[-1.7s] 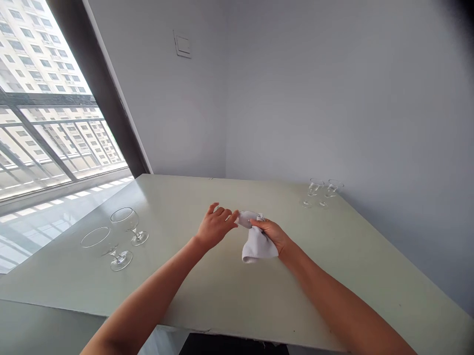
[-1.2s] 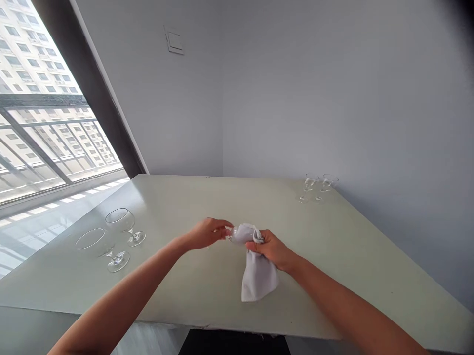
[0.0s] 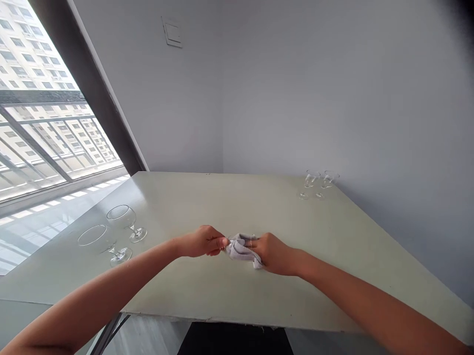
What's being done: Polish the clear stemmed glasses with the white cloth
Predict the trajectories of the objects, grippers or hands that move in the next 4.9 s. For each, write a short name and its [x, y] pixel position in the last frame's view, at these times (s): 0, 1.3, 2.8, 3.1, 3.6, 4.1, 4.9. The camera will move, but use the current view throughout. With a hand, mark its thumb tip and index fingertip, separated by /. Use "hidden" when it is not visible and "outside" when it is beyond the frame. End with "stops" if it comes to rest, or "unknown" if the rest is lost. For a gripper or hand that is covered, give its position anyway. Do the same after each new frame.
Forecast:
white cloth: [243, 250] [241, 204] [229, 220] [230, 221] [229, 258] stops
clear stemmed glass: [234, 247] [232, 214] [204, 194] [209, 198] [215, 196] [246, 199] [292, 181]
left hand: [229, 240]/[214, 255] [231, 219]/[233, 226] [219, 200]/[221, 202] [226, 208]/[225, 206] [226, 207]/[224, 205] [234, 217]/[231, 204] [234, 220]/[234, 213]
right hand: [252, 258]/[243, 261] [253, 189]/[241, 197] [233, 208]/[229, 206] [229, 217]/[226, 218] [229, 214]/[229, 212] [241, 210]/[240, 207] [288, 193]/[287, 194]

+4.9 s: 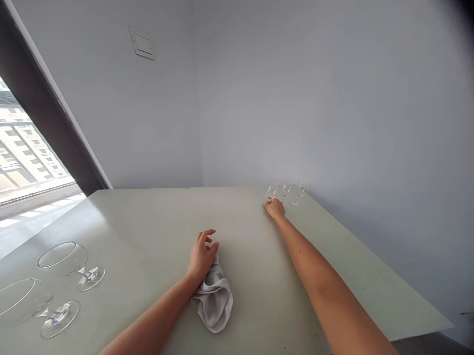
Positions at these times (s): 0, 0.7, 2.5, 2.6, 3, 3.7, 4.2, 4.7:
white cloth: [214, 298] [214, 298] [227, 270] [226, 272] [249, 247] [231, 258] [216, 250] [210, 240]
clear stemmed glass: [70, 263] [70, 263] hidden hidden [184, 224] [220, 248] [212, 242] [212, 237]
right hand: [269, 205]/[267, 206] [258, 215]/[258, 214] [229, 248]/[233, 257] [231, 243]/[234, 250] [251, 210]/[249, 215] [222, 230]/[231, 241] [228, 227]/[221, 234] [223, 237]/[218, 231]

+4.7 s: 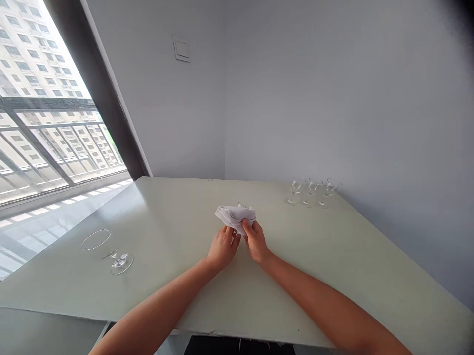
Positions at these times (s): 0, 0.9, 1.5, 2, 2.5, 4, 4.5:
white cloth: [236, 217] [237, 241] [235, 247] [241, 232] [245, 225] [247, 238] [254, 252]
clear stemmed glass: [236, 219] [243, 216] [229, 222] [213, 207] [230, 218] [234, 225] [244, 232]
left hand: [238, 235]/[239, 233] [237, 232]/[236, 218] [240, 228]/[238, 223] [221, 213]/[219, 209] [230, 227]/[225, 217] [233, 234]/[231, 219] [238, 240]/[237, 229]
right hand: [245, 220]/[240, 215] [246, 222]/[240, 225] [234, 232]/[233, 224] [243, 222]/[244, 226] [255, 208]/[256, 215] [242, 232]/[238, 236] [252, 231]/[250, 237]

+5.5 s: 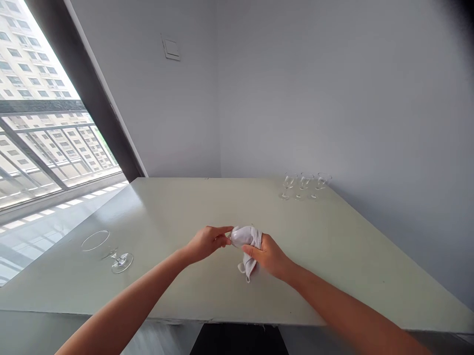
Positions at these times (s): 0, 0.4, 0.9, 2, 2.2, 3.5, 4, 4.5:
white cloth: [249, 247] [247, 250] [249, 260] [259, 246] [280, 220] [239, 225] [235, 227] [245, 201]
clear stemmed glass: [236, 237] [241, 227] [237, 259] [246, 223] [238, 214] [240, 203] [224, 207] [213, 205]
left hand: [229, 238]/[233, 235] [230, 235]/[235, 225] [231, 257]/[217, 263] [236, 233]/[231, 228] [232, 223]/[231, 227] [237, 210]/[237, 215] [233, 208]/[231, 204] [221, 201]/[215, 202]
right hand: [243, 246]/[241, 247] [250, 229]/[250, 233] [256, 279]/[245, 278] [267, 227]/[275, 229] [278, 223]/[275, 226] [241, 207]/[238, 215] [236, 210]/[234, 219] [234, 212]/[236, 210]

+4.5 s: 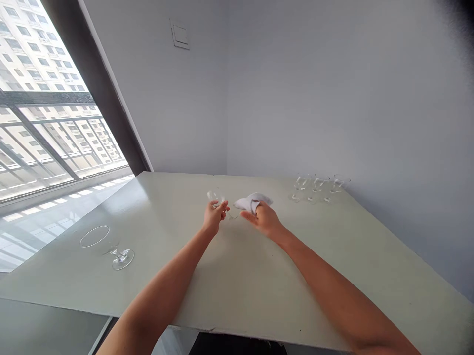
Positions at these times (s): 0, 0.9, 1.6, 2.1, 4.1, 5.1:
white cloth: [253, 203] [231, 244] [239, 267] [239, 267] [247, 249] [265, 219]
clear stemmed glass: [218, 204] [218, 201] [235, 205] [281, 187] stops
clear stemmed glass: [105, 247] [105, 247] [105, 247] [105, 247] hidden [252, 224]
left hand: [227, 201]/[221, 201] [227, 200]/[223, 199] [246, 214]/[233, 202] [250, 228]/[249, 212] unknown
right hand: [241, 214]/[243, 212] [236, 222]/[238, 222] [240, 221]/[240, 222] [277, 197]/[276, 201] [262, 222]/[261, 221] [255, 231]/[245, 228]

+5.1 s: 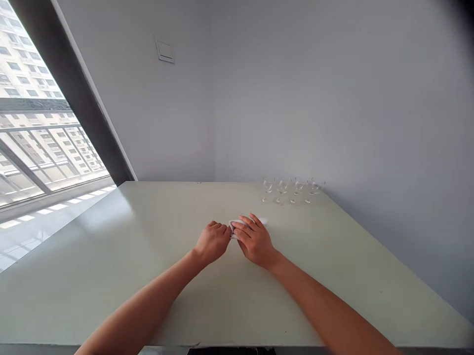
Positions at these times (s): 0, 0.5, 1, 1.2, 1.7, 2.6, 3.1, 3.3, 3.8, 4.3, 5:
white cloth: [247, 224] [259, 252] [227, 255] [214, 256] [235, 220] [231, 221] [233, 236] [239, 242] [242, 240] [244, 249] [243, 244]
clear stemmed glass: [237, 230] [249, 238] [228, 215] [219, 208] [215, 208] [228, 222] [228, 226] [233, 237] [235, 236] [237, 235] [234, 238]
left hand: [228, 235]/[229, 239] [236, 246]/[239, 237] [219, 227]/[220, 211] [211, 223]/[214, 211] [211, 220]/[213, 218] [222, 227]/[224, 223] [220, 229]/[225, 227] [227, 237]/[231, 240] [229, 238]/[228, 242] [232, 239]/[230, 240] [231, 241]/[229, 247]
right hand: [240, 237]/[230, 235] [250, 226]/[250, 230] unknown

